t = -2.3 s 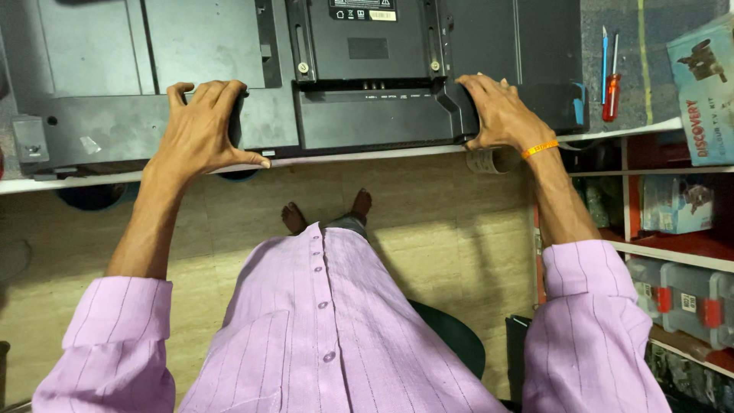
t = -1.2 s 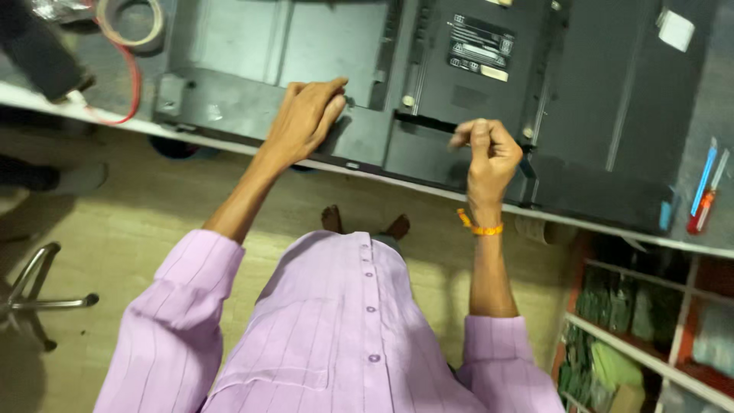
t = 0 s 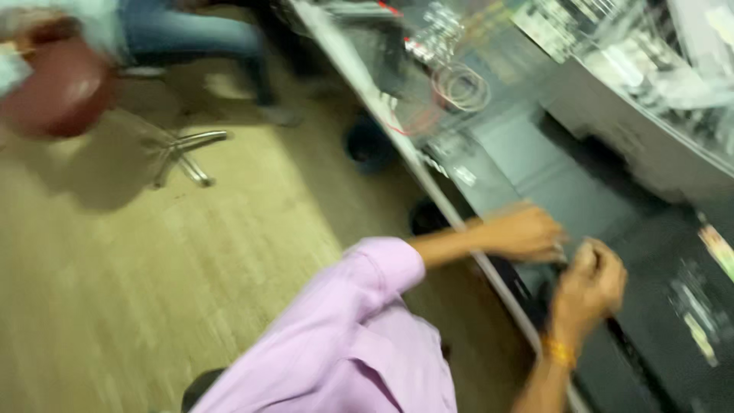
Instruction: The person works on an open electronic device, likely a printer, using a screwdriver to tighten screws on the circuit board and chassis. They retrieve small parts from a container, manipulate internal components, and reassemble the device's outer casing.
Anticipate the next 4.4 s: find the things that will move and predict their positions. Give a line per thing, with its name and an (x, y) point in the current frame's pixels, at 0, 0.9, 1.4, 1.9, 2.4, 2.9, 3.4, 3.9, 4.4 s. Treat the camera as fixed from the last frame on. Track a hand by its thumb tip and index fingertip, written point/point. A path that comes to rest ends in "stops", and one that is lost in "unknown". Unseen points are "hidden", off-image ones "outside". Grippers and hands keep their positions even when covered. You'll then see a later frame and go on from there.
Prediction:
left hand: (563, 262)/(567, 241) (553, 250)/(555, 237) (551, 250)/(557, 237) (553, 248)/(554, 236) (552, 248)/(551, 237) (551, 250)/(551, 238) (553, 257)/(550, 246) (545, 252)/(550, 241) (532, 251)/(544, 240)
right hand: (585, 250)/(586, 247) (561, 233)/(569, 227) (560, 232)/(569, 226) (559, 231)/(569, 227) (558, 232)/(566, 227) (558, 233)/(565, 229) (556, 240)/(564, 232) (547, 247)/(556, 237) (540, 248)/(552, 237)

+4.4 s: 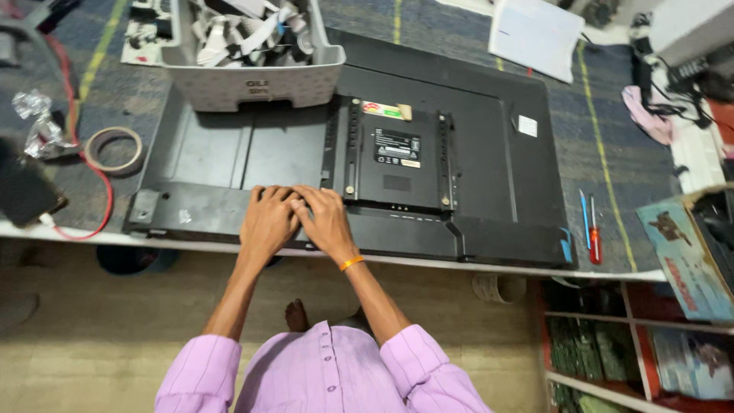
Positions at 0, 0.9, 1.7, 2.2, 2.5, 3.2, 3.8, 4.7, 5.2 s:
left hand: (299, 208)/(299, 193) (295, 209)/(293, 196) (309, 197)/(294, 179) (311, 190)/(296, 182) (303, 189)/(290, 184) (294, 195)/(284, 189) stops
right hand: (296, 203)/(298, 188) (291, 206)/(293, 189) (375, 188)/(371, 179) (458, 129)/(454, 126) (462, 120)/(458, 116) (456, 119)/(454, 112) stops

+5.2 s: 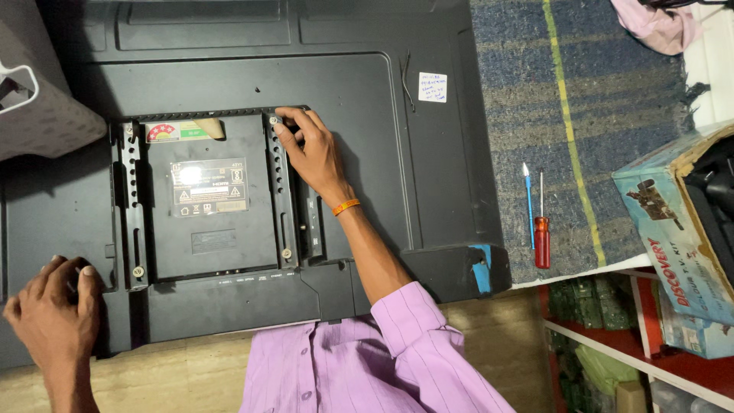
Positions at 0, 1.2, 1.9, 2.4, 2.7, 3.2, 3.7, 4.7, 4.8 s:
thin bent black strip: (406, 83) (406, 83) (406, 83) (406, 83) (406, 83) (406, 83) (406, 83) (315, 125) (319, 135)
right hand: (276, 127)/(279, 113) (277, 129)/(279, 113) (277, 130)/(280, 113) (277, 129)/(280, 112) (278, 128)/(281, 112) (278, 127)/(280, 111) (398, 101)/(415, 87) (337, 131)/(332, 120) (333, 130)/(325, 124)

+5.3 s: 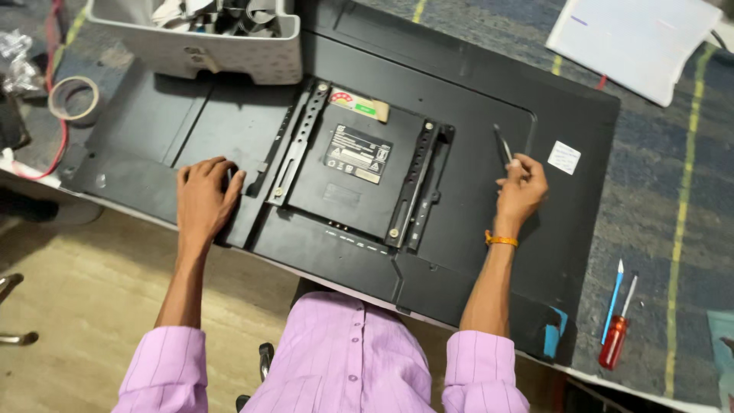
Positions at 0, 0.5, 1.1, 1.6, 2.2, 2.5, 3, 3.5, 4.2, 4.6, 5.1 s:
red-handled screwdriver: (619, 327) (619, 327) (619, 327) (619, 327) (613, 331) (665, 343) (492, 282) (473, 276) (485, 252) (492, 188) (476, 180)
small dark screw: (421, 102) (421, 102) (435, 86) hidden hidden hidden (397, 243) (388, 251) (406, 234) (436, 202) (436, 202)
left hand: (242, 174)/(232, 164) (239, 172)/(233, 168) (228, 169)/(219, 159) (359, 250)/(372, 246) (360, 265)/(366, 265) (362, 259)/(371, 260) (375, 242)/(389, 240) (374, 245)/(387, 247) (363, 232)/(391, 244) (358, 251)/(377, 261) (353, 258)/(372, 269)
right hand: (515, 159)/(516, 154) (470, 139)/(475, 131) (429, 78)/(430, 75) (376, 257)/(377, 248) (592, 349)/(619, 354) (664, 354)/(681, 363) (503, 283)/(567, 283) (479, 281)/(532, 268) (476, 254)/(551, 251) (481, 189)/(533, 159) (469, 178)/(497, 146)

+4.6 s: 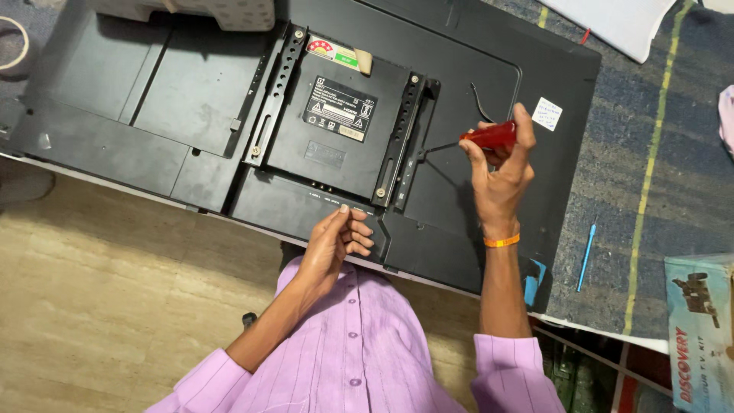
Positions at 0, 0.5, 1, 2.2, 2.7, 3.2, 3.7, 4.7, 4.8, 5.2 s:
red-handled screwdriver: (477, 139) (462, 130) (455, 125) (466, 130) (457, 126) (464, 116) (465, 119) (470, 136) (465, 139) (446, 134)
left hand: (343, 208)/(362, 217) (338, 215)/(357, 225) (340, 218)/(358, 228) (317, 213)/(335, 220) (330, 202)/(347, 211) (332, 196)/(350, 207) (296, 191)/(307, 193) outside outside outside
right hand: (466, 140)/(519, 107) (455, 129)/(484, 93) (440, 123)/(466, 65) (446, 127)/(474, 77) (451, 117)/(480, 74) (463, 106)/(495, 75) (460, 114)/(497, 75) (471, 101)/(509, 78) (469, 105)/(506, 82) (443, 131)/(482, 114)

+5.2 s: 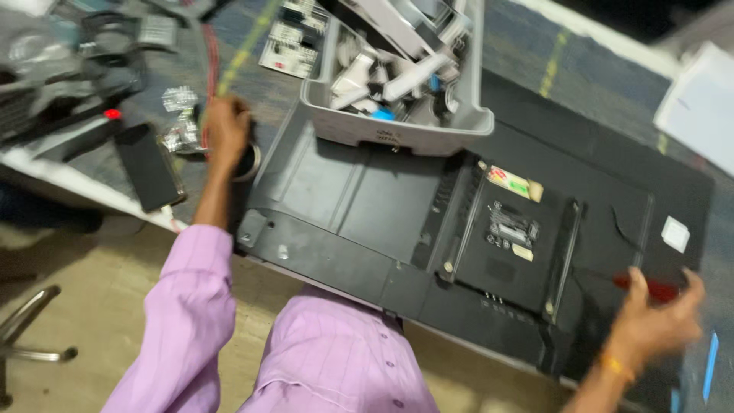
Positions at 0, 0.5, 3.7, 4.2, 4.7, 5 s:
red-handled screwdriver: (631, 283) (632, 281) (468, 200) stops
small dark screw: hidden (336, 194) (428, 211) stops
left hand: (251, 110)/(247, 106) (334, 182)/(335, 177) unknown
right hand: (632, 282)/(683, 281) (629, 278)/(679, 269) (462, 196)/(491, 158) (460, 200)/(489, 162) (462, 200)/(494, 169) (459, 202)/(488, 165)

